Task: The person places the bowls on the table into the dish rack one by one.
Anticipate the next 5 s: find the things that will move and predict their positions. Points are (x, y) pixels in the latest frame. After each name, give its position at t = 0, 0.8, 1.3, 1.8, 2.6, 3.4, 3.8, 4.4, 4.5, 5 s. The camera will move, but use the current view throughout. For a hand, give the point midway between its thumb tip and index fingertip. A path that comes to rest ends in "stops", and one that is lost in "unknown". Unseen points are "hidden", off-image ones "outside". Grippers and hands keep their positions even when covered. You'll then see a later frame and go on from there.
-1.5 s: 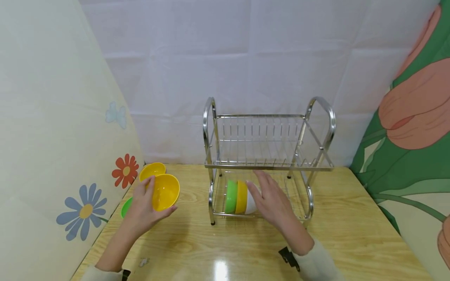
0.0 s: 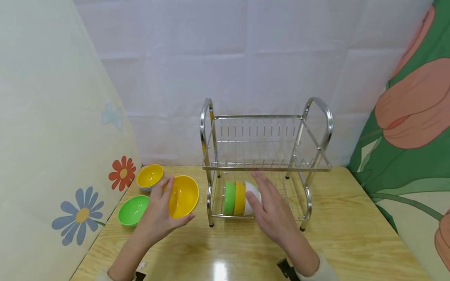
yellow plastic bowl: (183, 197) (197, 199) (208, 200) (216, 201) (224, 201) (229, 205) (232, 207) (237, 208) (238, 208) (245, 208)
left hand: (184, 198) (198, 199) (210, 201) (218, 200) (227, 201) (232, 205) (236, 207) (242, 210) stops
right hand: (252, 181) (248, 185) (244, 188) (241, 189) (239, 192) (234, 196) (234, 196) (239, 196) (240, 196) (246, 195)

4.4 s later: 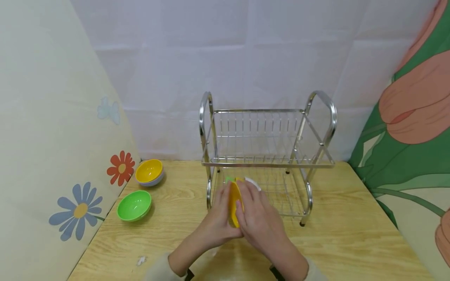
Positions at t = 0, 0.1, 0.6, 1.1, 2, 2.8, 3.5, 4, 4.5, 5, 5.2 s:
yellow plastic bowl: (237, 205) (238, 205) (246, 205) (253, 203) (268, 201) (276, 199) (278, 197) (276, 196) (270, 196) (266, 195) (265, 195)
left hand: (242, 206) (243, 206) (239, 206) (228, 203) (200, 199) (179, 195) (157, 195) (147, 197) (139, 200) (134, 203) (133, 204)
right hand: (240, 193) (240, 193) (247, 191) (254, 190) (269, 187) (279, 185) (281, 183) (277, 182) (271, 181) (266, 181) (264, 181)

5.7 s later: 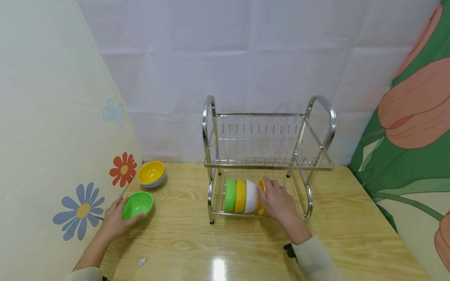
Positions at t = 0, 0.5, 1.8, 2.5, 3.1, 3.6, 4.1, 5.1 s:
green plastic bowl: (137, 206) (138, 206) (138, 206) (138, 206) (138, 205) (142, 202) (148, 199) (163, 197)
left hand: (134, 208) (136, 209) (138, 208) (136, 208) (135, 208) (140, 205) (147, 201) (162, 198)
right hand: (262, 183) (258, 182) (256, 181) (258, 180) (261, 180) (264, 176) (265, 175) (262, 177)

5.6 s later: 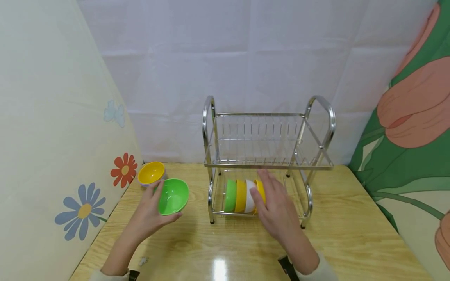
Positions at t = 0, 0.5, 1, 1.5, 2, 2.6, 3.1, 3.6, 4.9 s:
green plastic bowl: (173, 197) (185, 199) (197, 201) (208, 203) (215, 203) (224, 200) (228, 198) (232, 198) (249, 201)
left hand: (173, 197) (186, 200) (197, 203) (209, 205) (217, 205) (226, 201) (230, 199) (234, 200) (213, 195)
right hand: (257, 179) (251, 185) (244, 190) (236, 194) (234, 193) (234, 188) (236, 185) (239, 183) (255, 183)

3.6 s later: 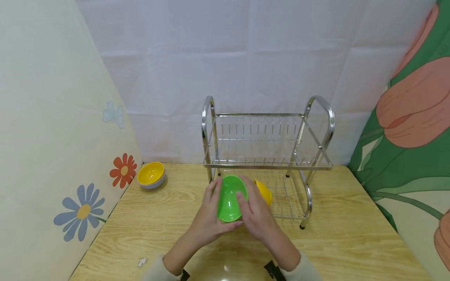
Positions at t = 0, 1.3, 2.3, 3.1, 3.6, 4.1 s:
green plastic bowl: (231, 198) (249, 202) (269, 198) (282, 197) stops
left hand: (233, 200) (212, 196) (182, 185) (168, 183) (160, 181) (155, 180)
right hand: (238, 184) (255, 183) (276, 181) (290, 179) (292, 179) (288, 181)

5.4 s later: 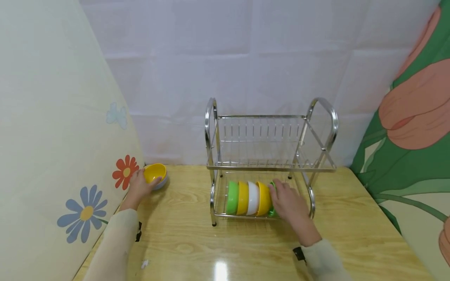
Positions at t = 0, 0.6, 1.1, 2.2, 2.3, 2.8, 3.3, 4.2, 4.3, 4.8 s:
yellow plastic bowl: (154, 174) (155, 173) (154, 173) (154, 169) (154, 168) (158, 166) (164, 166) (177, 176) (178, 177) (184, 185)
left hand: (152, 174) (154, 175) (154, 176) (153, 170) (153, 169) (156, 168) (163, 166) (177, 176) (178, 178) (184, 186)

